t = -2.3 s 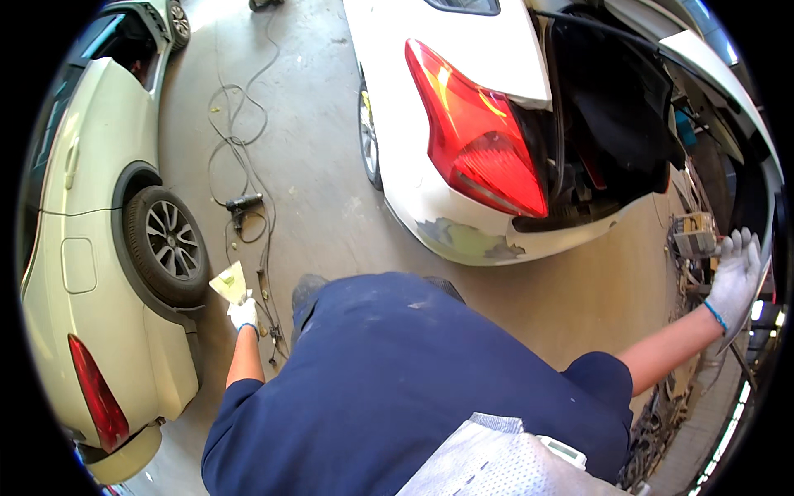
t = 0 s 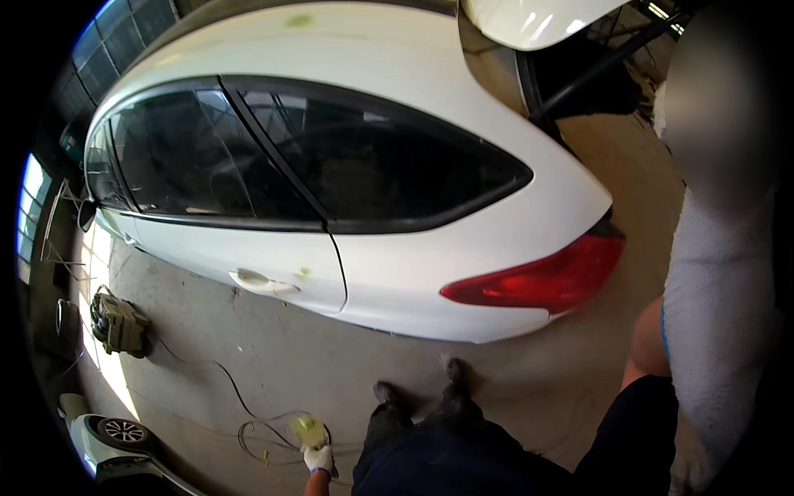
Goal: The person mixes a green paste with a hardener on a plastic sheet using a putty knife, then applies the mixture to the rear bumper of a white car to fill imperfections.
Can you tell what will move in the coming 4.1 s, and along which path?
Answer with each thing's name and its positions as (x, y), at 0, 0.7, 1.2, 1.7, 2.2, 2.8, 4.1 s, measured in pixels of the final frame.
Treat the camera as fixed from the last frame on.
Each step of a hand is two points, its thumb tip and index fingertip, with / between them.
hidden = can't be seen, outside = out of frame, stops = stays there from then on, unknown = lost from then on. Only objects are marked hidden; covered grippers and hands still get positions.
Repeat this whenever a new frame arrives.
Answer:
wide putty knife with green paste: (309, 433) (386, 403) (543, 411) (531, 375) (538, 383) (516, 396) (497, 387)
flat plastic spreader sheet: hidden hidden (550, 390) (541, 435) (495, 418) (471, 419) (453, 419)
left hand: (320, 448)/(321, 443) (400, 429)/(399, 423) (538, 442)/(537, 432) (540, 411)/(539, 406) (428, 308)/(446, 269) (435, 323)/(451, 312) (412, 333)/(424, 317)
right hand: (669, 238)/(681, 159) (537, 381)/(532, 372) (556, 407)/(542, 405) (550, 435)/(538, 425) (503, 426)/(501, 411) (476, 426)/(475, 417) (460, 428)/(458, 421)

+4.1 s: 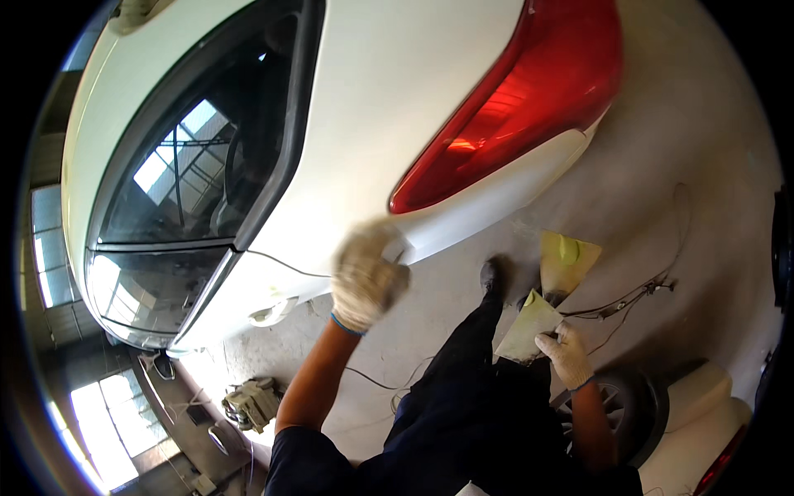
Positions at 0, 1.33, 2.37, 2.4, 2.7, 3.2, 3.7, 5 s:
wide putty knife with green paste: (566, 263) (622, 282) (662, 271) (668, 261) (694, 174) (692, 124) (675, 58) (633, 25)
flat plastic spreader sheet: (528, 329) (594, 316) (643, 296) (649, 285) (684, 201) (698, 151) (690, 83) (652, 46)
left hand: (405, 270)/(398, 249) (476, 259)/(476, 242) (550, 224)/(550, 211) (563, 228)/(563, 216) (619, 203)/(610, 196) (625, 104)/(616, 89) (599, 66)/(578, 43) (560, 17)/outside
right hand: (540, 338)/(537, 327) (599, 327)/(596, 320) (649, 302)/(643, 297) (656, 292)/(649, 287) (692, 209)/(687, 206) (706, 154)/(700, 151) (698, 85)/(692, 82) (660, 46)/(653, 44)

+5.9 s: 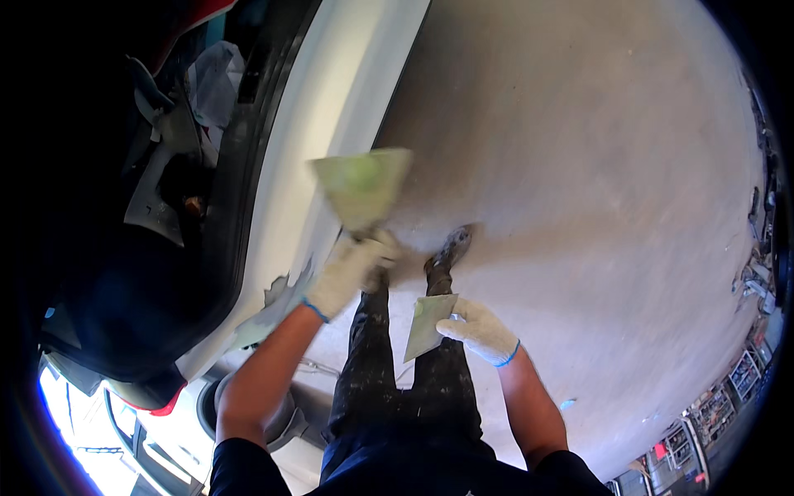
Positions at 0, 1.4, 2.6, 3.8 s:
wide putty knife with green paste: (361, 191) (252, 110) outside hidden
flat plastic spreader sheet: (429, 325) (364, 119) (580, 7) hidden
left hand: (376, 244)/(383, 250) (251, 145)/(243, 149) outside unknown
right hand: (439, 326)/(425, 307) (365, 94)/(343, 96) (594, 8)/outside unknown

